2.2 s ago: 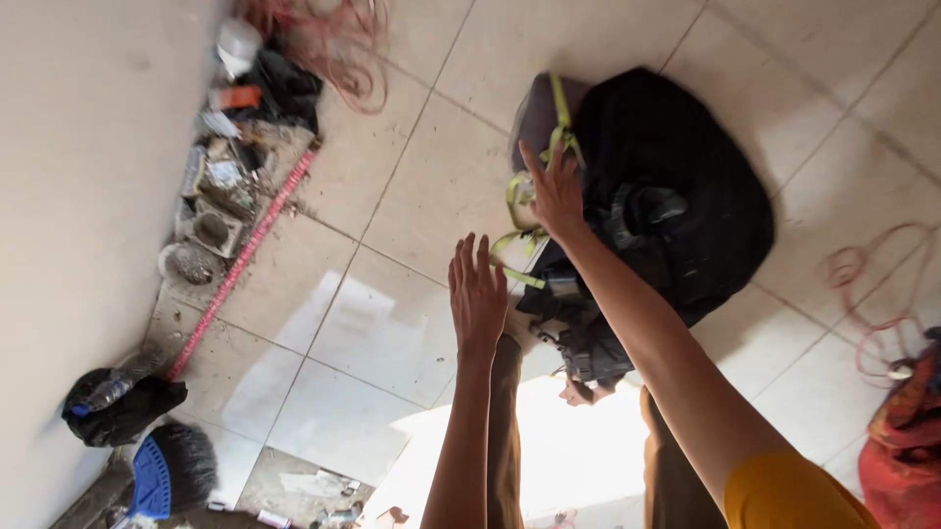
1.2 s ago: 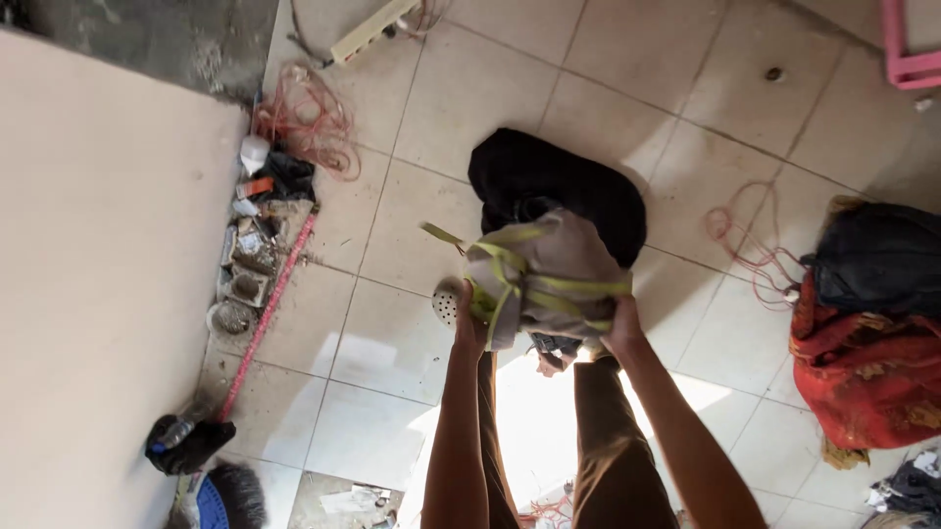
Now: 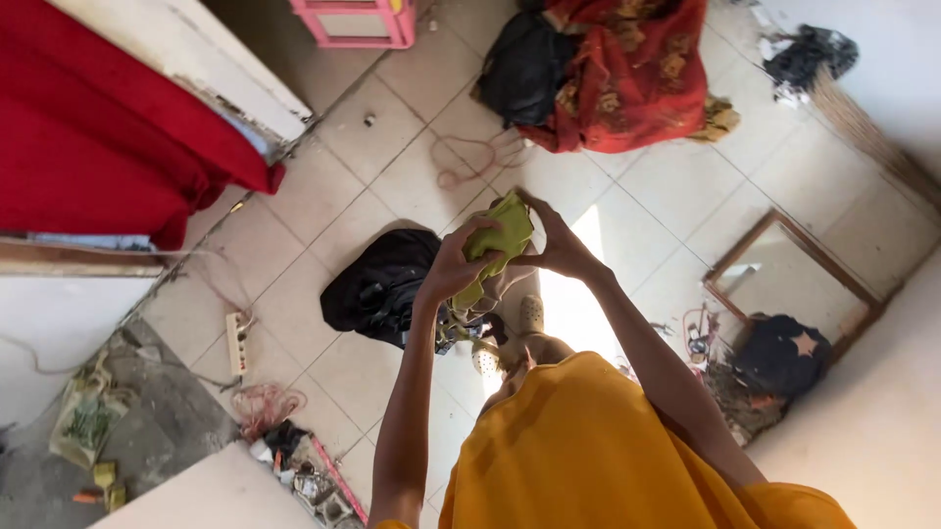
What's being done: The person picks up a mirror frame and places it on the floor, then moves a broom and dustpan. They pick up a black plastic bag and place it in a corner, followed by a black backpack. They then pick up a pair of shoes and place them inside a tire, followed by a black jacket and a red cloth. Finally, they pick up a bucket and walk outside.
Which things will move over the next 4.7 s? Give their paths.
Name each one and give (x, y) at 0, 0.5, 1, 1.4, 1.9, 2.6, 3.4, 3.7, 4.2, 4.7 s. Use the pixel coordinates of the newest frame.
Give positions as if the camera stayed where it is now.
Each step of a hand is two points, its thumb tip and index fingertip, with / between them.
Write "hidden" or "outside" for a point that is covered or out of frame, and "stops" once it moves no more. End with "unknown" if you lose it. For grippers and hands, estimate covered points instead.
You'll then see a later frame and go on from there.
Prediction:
grey and lime-green bag: (494, 250) (573, 215) (711, 96) (734, 37) outside outside outside stops
left hand: (503, 258)/(500, 228) (606, 189)/(586, 126) (769, 24)/(788, 5) outside outside outside outside outside outside (717, 19)/(691, 19)
right hand: (508, 263)/(516, 185) (619, 197)/(628, 180) (818, 48)/(828, 12) outside outside outside outside outside outside outside

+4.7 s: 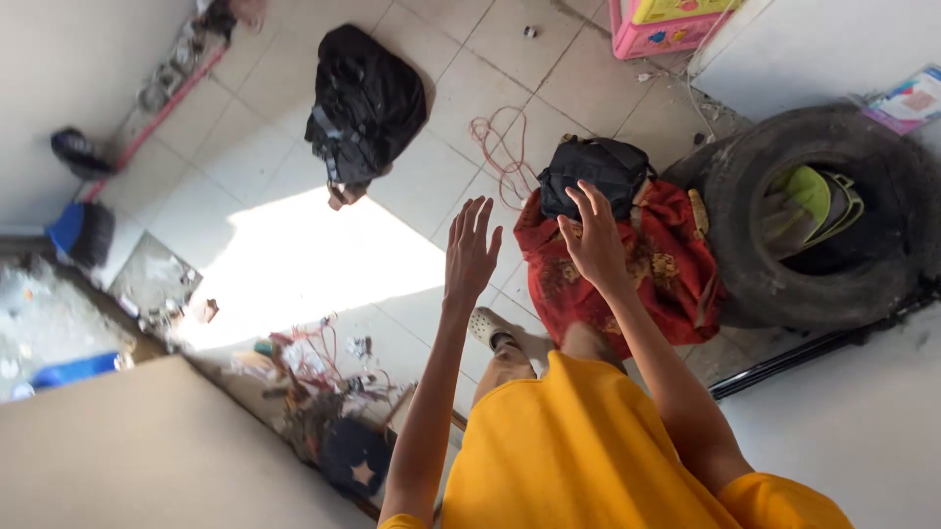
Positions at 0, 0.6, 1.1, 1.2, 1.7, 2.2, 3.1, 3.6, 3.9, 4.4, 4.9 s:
soft black backpack: (594, 175) (594, 175) (594, 175) (594, 175) (594, 175) (594, 175) (582, 175) (596, 226) (596, 301) (575, 391) (641, 438)
left hand: (499, 228)/(489, 199) (581, 144)/(597, 105) (626, 86)/(642, 57) (628, 82)/(643, 56) (616, 109)/(629, 95) (587, 150)/(596, 140) (573, 150)/(594, 124) (565, 199)/(583, 186) (559, 294)/(580, 277) (590, 420)/(605, 401) (707, 481)/(719, 454)
right hand: (559, 217)/(569, 188) (646, 162)/(678, 144) (662, 126)/(692, 120) (658, 124)/(687, 120) (624, 156)/(643, 158) (619, 170)/(641, 182) (573, 152)/(576, 163) (567, 209)/(575, 206) (551, 308)/(592, 320) (573, 429)/(639, 452) (684, 505)/(748, 509)

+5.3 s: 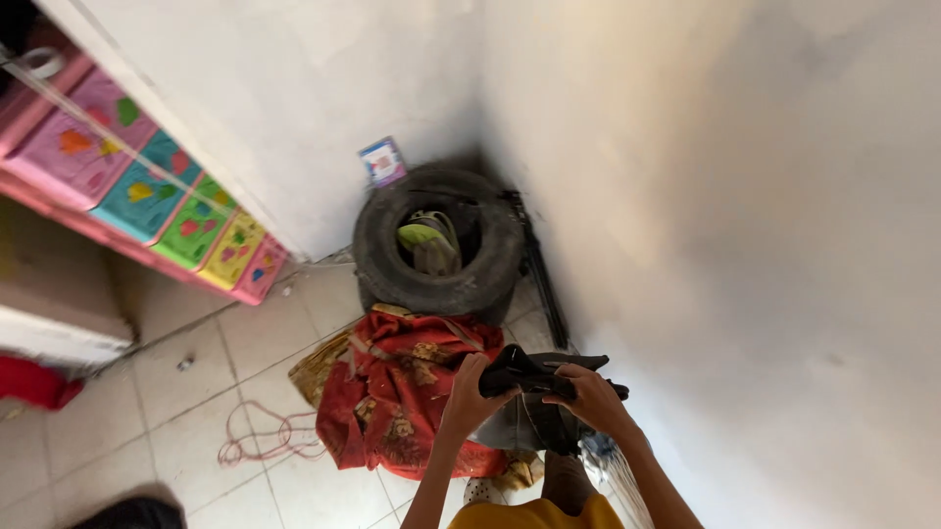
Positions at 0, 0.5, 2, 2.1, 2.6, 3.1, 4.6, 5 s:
soft black backpack: (535, 397) (529, 342) (436, 234) stops
left hand: (518, 390)/(491, 364) (508, 333)/(490, 306) (430, 228)/(405, 222) (432, 226)/(407, 219) (436, 246)/(412, 239) (402, 404)/(367, 404) outside outside
right hand: (545, 402)/(556, 392) (536, 332)/(532, 321) (444, 191)/(441, 190) (447, 200)/(443, 198) (444, 225)/(438, 218) (412, 355)/(401, 342) outside outside

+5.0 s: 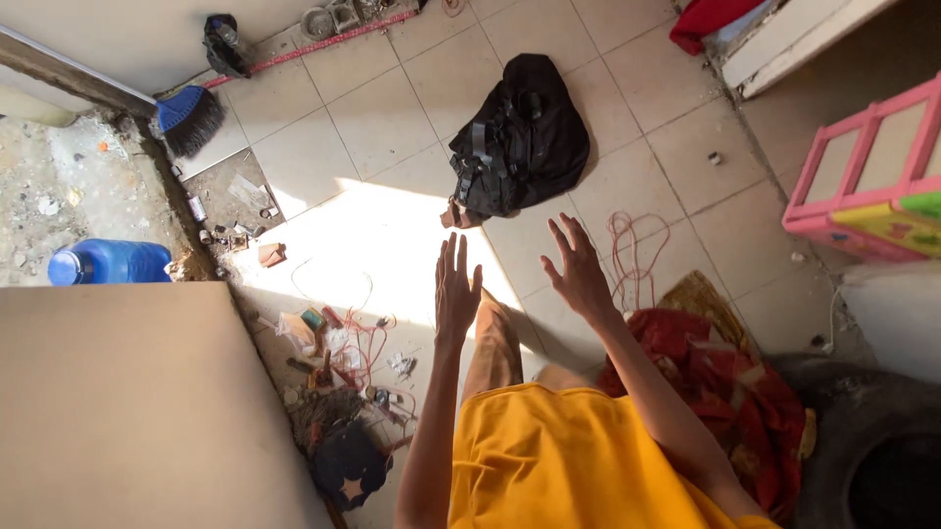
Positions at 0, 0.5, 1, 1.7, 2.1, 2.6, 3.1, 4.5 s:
black bag with buckled straps: (488, 168) (488, 168) (488, 168) (490, 185) (504, 181) (589, 245) (692, 483) outside
left hand: (479, 267)/(461, 235) (470, 180)/(459, 155) (472, 202)/(464, 187) (461, 208)/(453, 195) (473, 170)/(462, 149) (579, 196)/(570, 169) (722, 493)/(743, 431) outside
right hand: (543, 259)/(552, 221) (525, 162)/(533, 136) (502, 197)/(521, 192) (494, 192)/(498, 199) (516, 198)/(522, 195) (608, 305)/(632, 283) outside outside

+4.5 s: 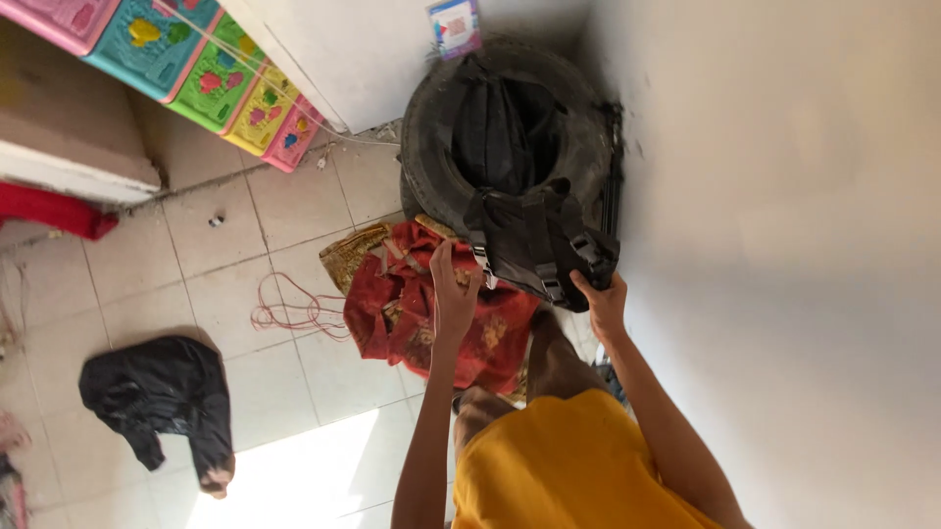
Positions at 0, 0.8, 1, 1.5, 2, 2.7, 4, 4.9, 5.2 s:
black bag with buckled straps: (541, 247) (503, 141) stops
slim black sling bag: (151, 407) (151, 407) (151, 407) (151, 407) (151, 407) (151, 407) (151, 407) (151, 407) (127, 447)
left hand: (479, 266)/(449, 239) (488, 234)/(459, 218) (488, 235)/(459, 220) (467, 264)/(441, 248) (343, 443)/(302, 441) outside outside (163, 478)/(155, 483) (147, 486)/(141, 491)
right hand: (577, 275)/(583, 264) (530, 185)/(549, 158) (532, 199)/(538, 172) (516, 227)/(511, 198) (383, 383)/(365, 348) outside outside (199, 431)/(188, 426) (138, 456)/(142, 449)

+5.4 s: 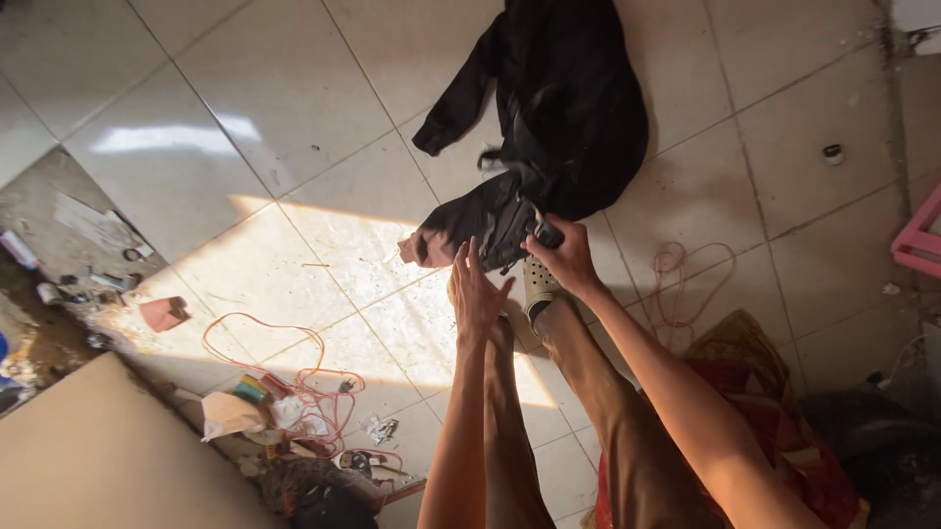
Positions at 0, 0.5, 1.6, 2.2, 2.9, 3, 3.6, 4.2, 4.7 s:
slim black sling bag: (518, 213) (629, 373) outside outside outside outside outside outside outside
left hand: (514, 280)/(471, 235) (560, 414)/(570, 378) outside outside outside outside outside outside outside
right hand: (528, 236)/(529, 235) outside/(661, 454) outside outside outside outside outside outside outside

